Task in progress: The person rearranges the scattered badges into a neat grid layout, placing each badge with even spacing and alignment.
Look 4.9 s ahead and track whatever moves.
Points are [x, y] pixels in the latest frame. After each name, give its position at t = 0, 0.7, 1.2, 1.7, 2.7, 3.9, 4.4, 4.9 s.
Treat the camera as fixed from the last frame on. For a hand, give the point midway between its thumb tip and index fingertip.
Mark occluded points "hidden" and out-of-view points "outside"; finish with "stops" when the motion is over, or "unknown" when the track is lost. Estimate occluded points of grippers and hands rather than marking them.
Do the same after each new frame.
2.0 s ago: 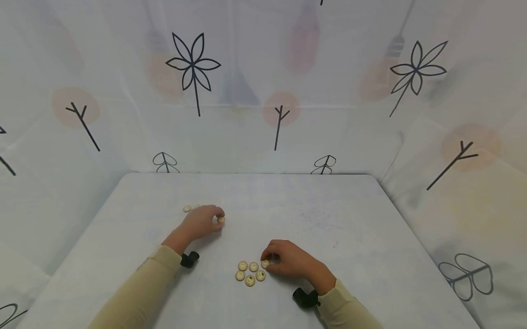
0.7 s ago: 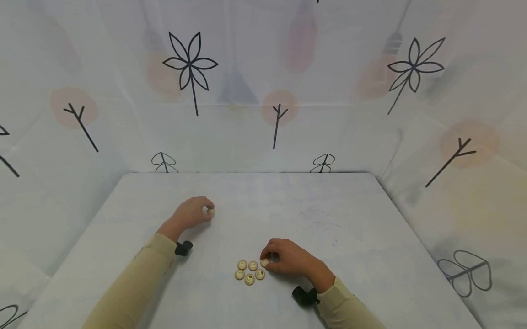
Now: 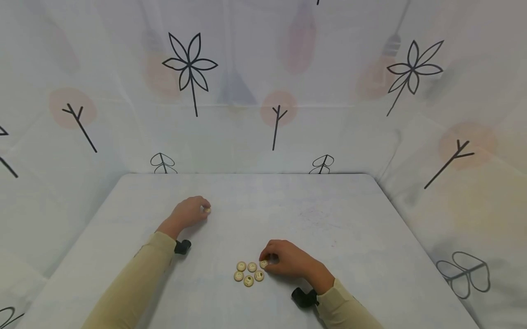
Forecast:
left hand: [215, 211] [214, 210] [214, 210] [215, 208] [220, 214] [234, 234] [238, 245] [244, 257]

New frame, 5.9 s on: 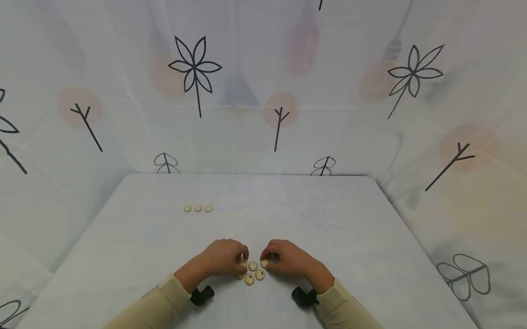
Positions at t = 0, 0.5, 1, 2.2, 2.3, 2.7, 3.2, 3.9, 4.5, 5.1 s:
round cream badge: [243, 264] [244, 264] [242, 262] [233, 246] [231, 244] [225, 240] [218, 232] [210, 222] [208, 219] [208, 217]
left hand: [252, 267] [252, 266] [250, 266] [241, 249] [240, 248] [233, 242] [225, 233] [217, 223] [215, 220] [213, 218]

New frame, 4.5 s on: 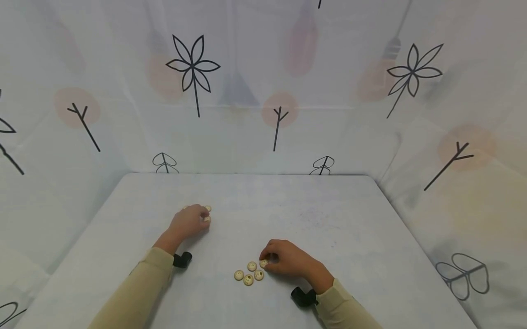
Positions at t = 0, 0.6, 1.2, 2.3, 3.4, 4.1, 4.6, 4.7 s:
left hand: [214, 220] [212, 218] [212, 218] [214, 217] [224, 232] [232, 243] [236, 252] [237, 254]

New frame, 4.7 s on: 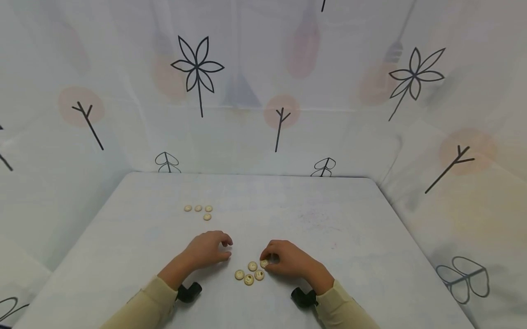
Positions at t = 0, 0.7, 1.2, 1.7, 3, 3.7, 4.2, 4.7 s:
round cream badge: [240, 274] [240, 274] [240, 274] [241, 274] [239, 270] [233, 262] [227, 255] [218, 247]
left hand: [238, 253] [244, 268] [249, 276] [250, 278] [248, 275] [242, 266] [236, 258] [227, 250]

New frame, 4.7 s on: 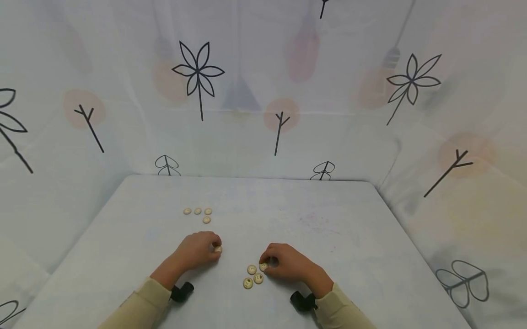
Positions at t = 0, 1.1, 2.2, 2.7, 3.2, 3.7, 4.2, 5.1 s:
round cream badge: [217, 249] [206, 238] [199, 228] [196, 223] [195, 221] [194, 220] [194, 220] hidden
left hand: [226, 253] [215, 240] [207, 229] [204, 226] [203, 222] [203, 221] [203, 221] [209, 224]

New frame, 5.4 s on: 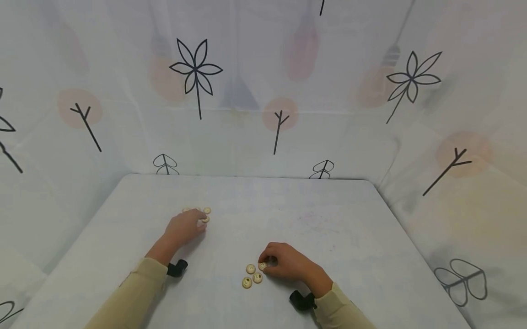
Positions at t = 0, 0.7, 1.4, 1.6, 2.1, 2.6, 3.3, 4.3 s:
left hand: [212, 225] [221, 232] [231, 242] [234, 244] [240, 251] [249, 261] [258, 270] [259, 273]

